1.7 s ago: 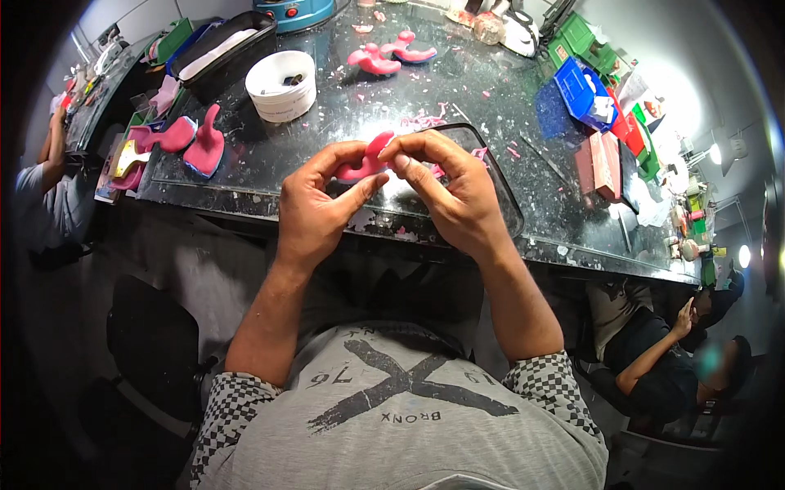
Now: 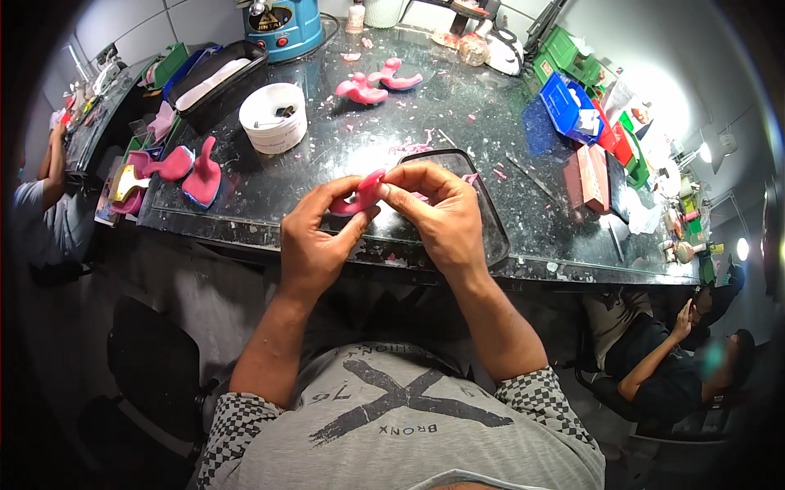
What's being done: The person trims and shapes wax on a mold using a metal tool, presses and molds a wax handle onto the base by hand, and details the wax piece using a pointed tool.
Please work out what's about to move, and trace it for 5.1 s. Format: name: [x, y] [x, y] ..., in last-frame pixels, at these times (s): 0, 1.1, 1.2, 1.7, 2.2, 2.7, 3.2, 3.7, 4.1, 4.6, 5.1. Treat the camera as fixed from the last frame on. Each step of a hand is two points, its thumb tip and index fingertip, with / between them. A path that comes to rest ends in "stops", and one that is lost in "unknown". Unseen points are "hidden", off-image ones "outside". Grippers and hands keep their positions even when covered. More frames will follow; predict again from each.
pink wax mold with handle and blue base: [364, 195] [365, 195] [366, 193] [361, 198] [361, 198] [366, 194] [364, 200] [367, 204] [366, 203] [361, 201] [382, 205]
left hand: [366, 211]/[362, 179] [372, 215]/[361, 178] [372, 213]/[362, 175] [371, 220]/[360, 181] [369, 223]/[360, 179] [367, 206]/[365, 180] [372, 210]/[366, 185] [376, 214]/[370, 188] [374, 218]/[369, 188] [372, 218]/[362, 186] [393, 224]/[368, 171]
right hand: [385, 187]/[384, 181] [390, 188]/[395, 178] [388, 191]/[395, 177] [388, 193]/[391, 179] [388, 210]/[390, 180] [406, 218]/[408, 199] [396, 194]/[384, 180] [387, 198]/[378, 176] [391, 193]/[386, 179] [391, 205]/[391, 160] [398, 202]/[404, 167]

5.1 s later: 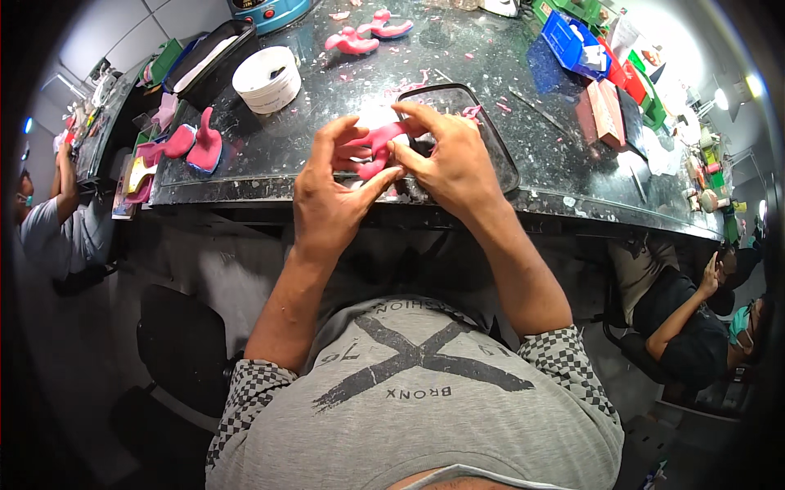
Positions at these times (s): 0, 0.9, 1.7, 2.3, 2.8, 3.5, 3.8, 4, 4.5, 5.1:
pink wax mold with handle and blue base: [379, 147] [353, 125] [370, 134] [371, 134] [372, 135] [370, 134] [371, 135] [364, 133] [349, 124] [359, 127]
metal scalpel: [536, 110] [531, 103] [433, 114] [429, 123] [428, 122] [441, 126] [447, 134] [453, 127] [382, 110] [481, 102]
left hand: [393, 165]/[360, 114] [359, 130]/[375, 103] [347, 110]/[393, 118] [346, 114]/[388, 112] [349, 117]/[385, 115] [349, 115]/[386, 118] [348, 116]/[384, 118] [345, 115]/[385, 117] [333, 111]/[358, 101] [333, 110]/[377, 108]
right hand: [396, 143]/[399, 108] [542, 113]/[548, 108] [420, 127]/[407, 112] [409, 143]/[398, 119] [407, 143]/[399, 121] [421, 144]/[410, 124] [426, 148]/[411, 131] [438, 138]/[420, 121] [371, 133]/[370, 118] [452, 129]/[455, 116]

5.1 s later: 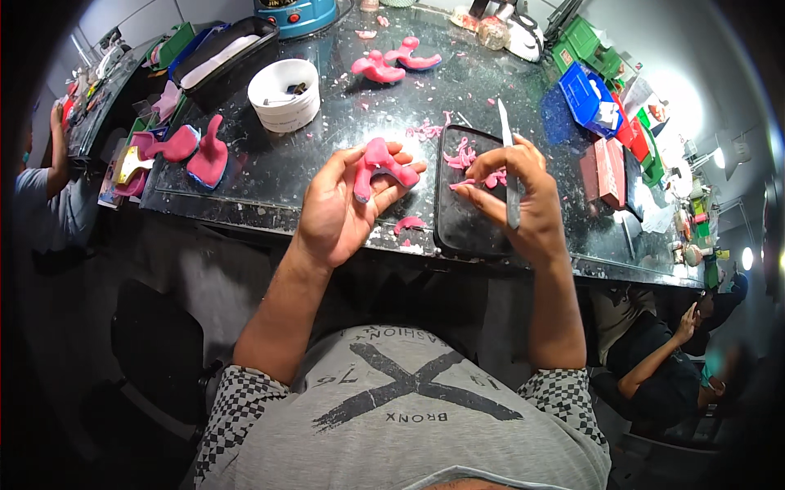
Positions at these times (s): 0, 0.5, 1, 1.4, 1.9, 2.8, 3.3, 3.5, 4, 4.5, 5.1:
pink wax mold with handle and blue base: [379, 164] [386, 168] [386, 165] [387, 166] [388, 167] [389, 168] [385, 168] [392, 170] [375, 162] [372, 144] [335, 241]
metal scalpel: [509, 165] [451, 162] [455, 160] [457, 160] [457, 159] [466, 166] [550, 141] [502, 154] [409, 208] [469, 176] [479, 184]
small pink wax sliver: [457, 186] [491, 207] stops
left hand: [356, 143]/[399, 146] [360, 149]/[404, 149] [358, 144]/[404, 145] [363, 145]/[407, 146] [367, 147]/[405, 147] [373, 144]/[407, 152] [370, 152]/[400, 148] [390, 179]/[408, 148] [358, 159]/[379, 124] [354, 147]/[369, 103] [307, 214]/[352, 199]
right hand: [472, 183]/[479, 172] [449, 149]/[430, 142] [444, 170]/[429, 153] [444, 168]/[431, 152] [442, 169]/[429, 155] [456, 173]/[440, 164] [542, 139]/[518, 121] [491, 149]/[465, 139] [394, 197]/[395, 181] [452, 183]/[457, 162] [408, 167]/[406, 150]

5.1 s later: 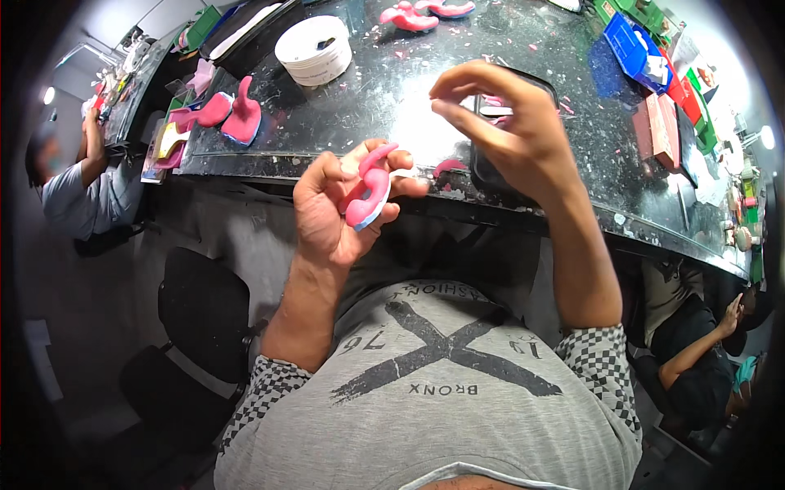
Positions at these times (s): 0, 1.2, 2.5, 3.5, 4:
pink wax mold with handle and blue base: [370, 186] [428, 262] [448, 214] [438, 188] [440, 189]
left hand: [340, 160]/[386, 143] [371, 121]/[495, 197] [447, 238]/[435, 154] [441, 214]/[433, 156] [442, 219]/[432, 165]
right hand: [443, 106]/[439, 90] [462, 266]/[434, 232] [481, 210]/[467, 177] [468, 189]/[460, 173] [474, 189]/[485, 162]

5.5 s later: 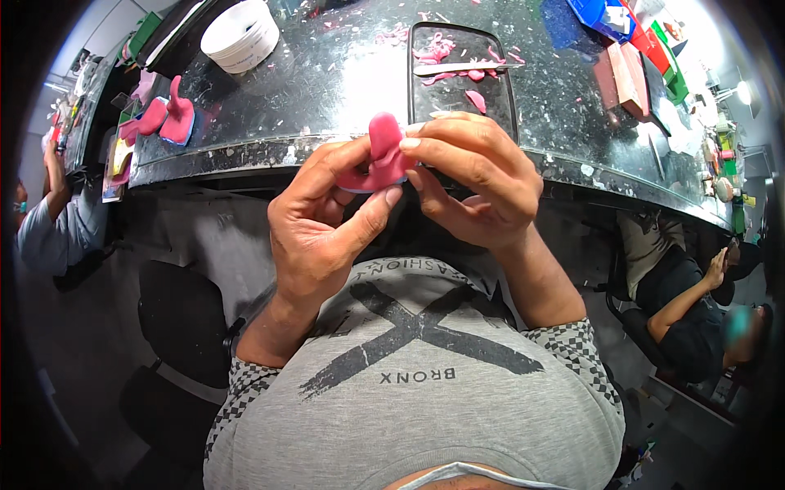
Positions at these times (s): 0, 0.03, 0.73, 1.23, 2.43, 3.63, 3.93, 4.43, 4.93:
pink wax mold with handle and blue base: [380, 160] [381, 160] [391, 169] [396, 177] [397, 152] [414, 115] [414, 114] [402, 111] [399, 141]
left hand: [389, 197]/[375, 131] [389, 197]/[376, 131] [393, 215]/[391, 142] [396, 214]/[392, 150] [398, 190]/[382, 105] [411, 143]/[409, 88] [414, 146]/[410, 92] [411, 145]/[401, 92] [381, 186]/[384, 102]
right hand: [415, 164]/[416, 138] [414, 163]/[414, 139] [410, 191]/[429, 144] [417, 204]/[446, 153] [420, 182]/[434, 128] [438, 140]/[439, 105] [440, 141]/[437, 105] [439, 140]/[437, 100] [418, 178]/[431, 115]

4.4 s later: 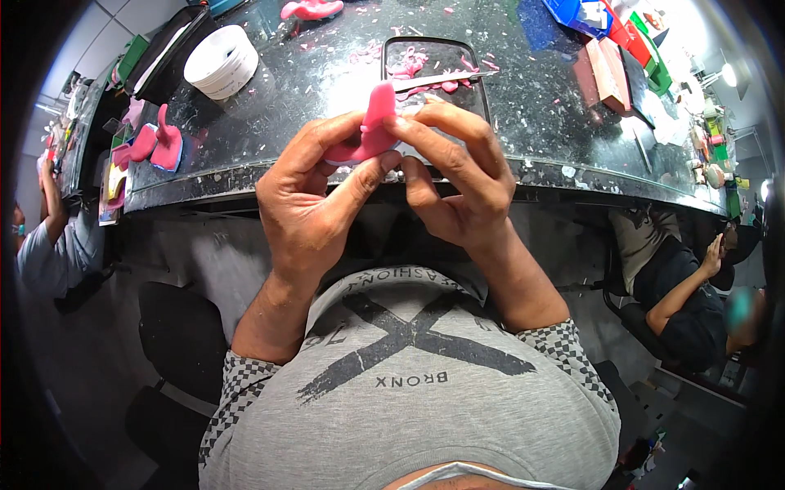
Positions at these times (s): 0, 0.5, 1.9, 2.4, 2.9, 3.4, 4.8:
pink wax mold with handle and blue base: [373, 131] [369, 162] [374, 153] [376, 149] [371, 150] [370, 150] [384, 163]
left hand: [385, 163]/[371, 112] [354, 207]/[355, 124] [339, 181]/[377, 123] [338, 171]/[378, 119] [329, 183]/[375, 120] [327, 185]/[377, 123] [356, 207]/[401, 121]
right hand: [412, 156]/[403, 118] [391, 195]/[395, 135] [374, 181]/[376, 152] [379, 174]/[385, 150] [380, 173]/[385, 140] [382, 176]/[383, 157] [371, 213]/[372, 159]

